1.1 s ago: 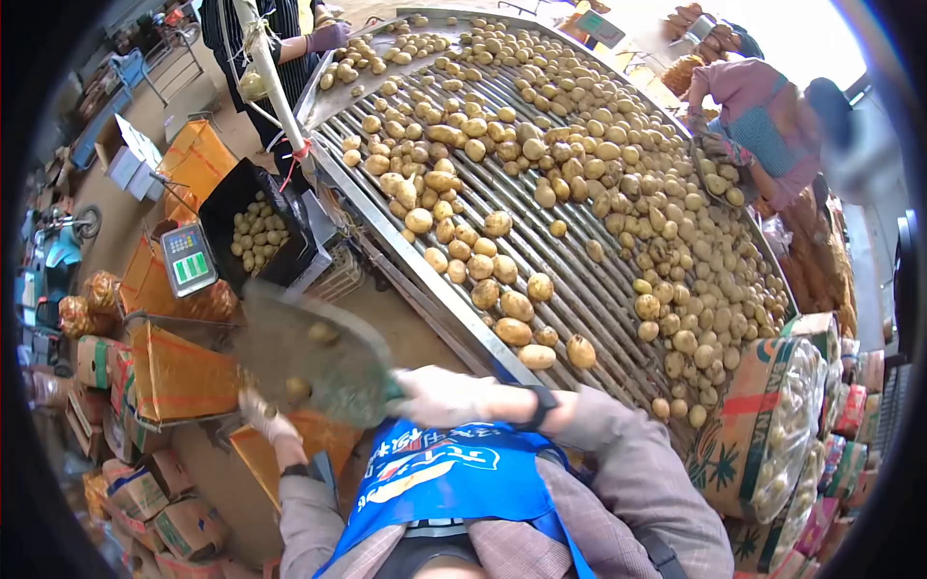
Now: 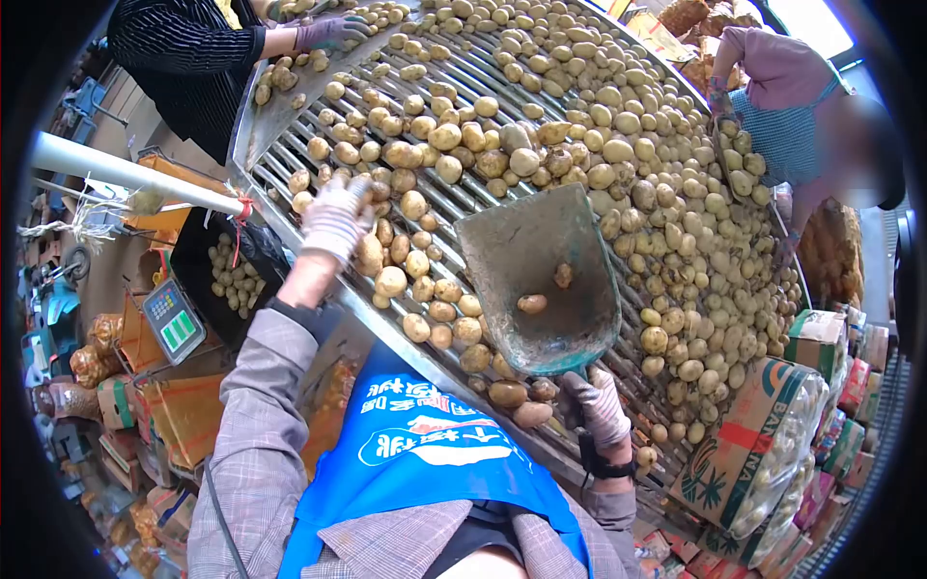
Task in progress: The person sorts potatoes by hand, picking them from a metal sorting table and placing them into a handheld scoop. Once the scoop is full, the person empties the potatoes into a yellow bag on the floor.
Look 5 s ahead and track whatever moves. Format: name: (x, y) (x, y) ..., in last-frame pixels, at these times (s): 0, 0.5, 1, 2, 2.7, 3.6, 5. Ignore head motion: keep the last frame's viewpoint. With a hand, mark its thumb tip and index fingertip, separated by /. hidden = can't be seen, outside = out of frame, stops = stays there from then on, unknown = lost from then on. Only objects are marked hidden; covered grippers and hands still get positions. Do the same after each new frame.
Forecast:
green metal scoop: (540, 284) (509, 273) (504, 278) (549, 295) (564, 308) (582, 334) (597, 346)
large oblong potato: hidden hidden hidden (513, 178) (563, 281) (582, 320) (600, 331)
reddish-brown potatoes: hidden hidden hidden hidden (574, 209) (599, 221) (614, 305)
left hand: (367, 211)/(371, 185) (391, 197)/(419, 174) (393, 190)/(416, 169) (510, 195)/(523, 163) (527, 190)/(570, 180) (576, 239)/(614, 204) (592, 250)/(610, 229)
right hand: (568, 372)/(566, 386) (548, 359)/(546, 369) (538, 361)/(540, 370) (566, 380)/(556, 393) (579, 395)/(573, 404) (591, 420)/(582, 428) (601, 427)/(592, 437)

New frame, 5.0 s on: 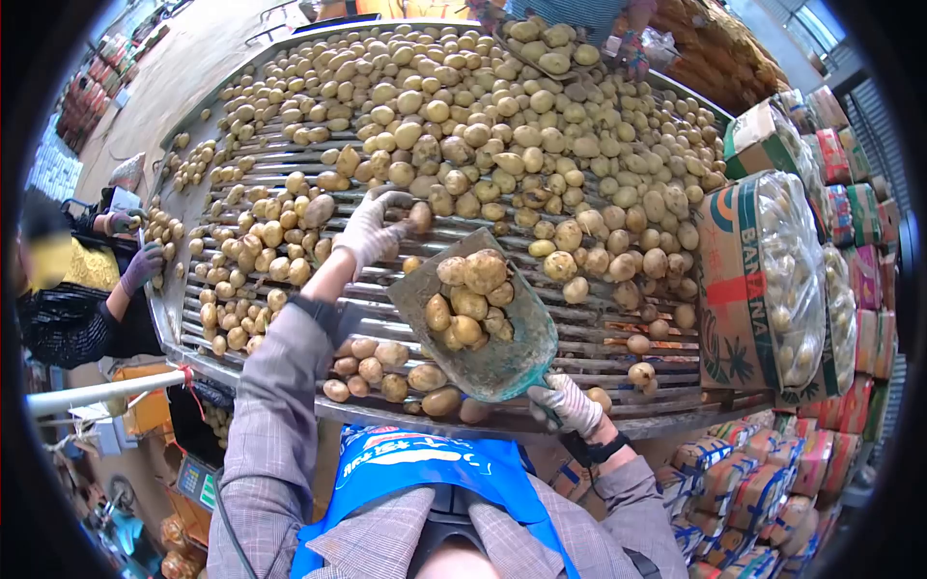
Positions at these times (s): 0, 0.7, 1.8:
green metal scoop: (475, 317) (482, 320) (524, 345)
left hand: (413, 240)/(419, 210) (417, 223)/(419, 208) (494, 336)/(509, 313)
right hand: (529, 388)/(531, 400) (532, 394)/(536, 408) (554, 416)/(557, 430)

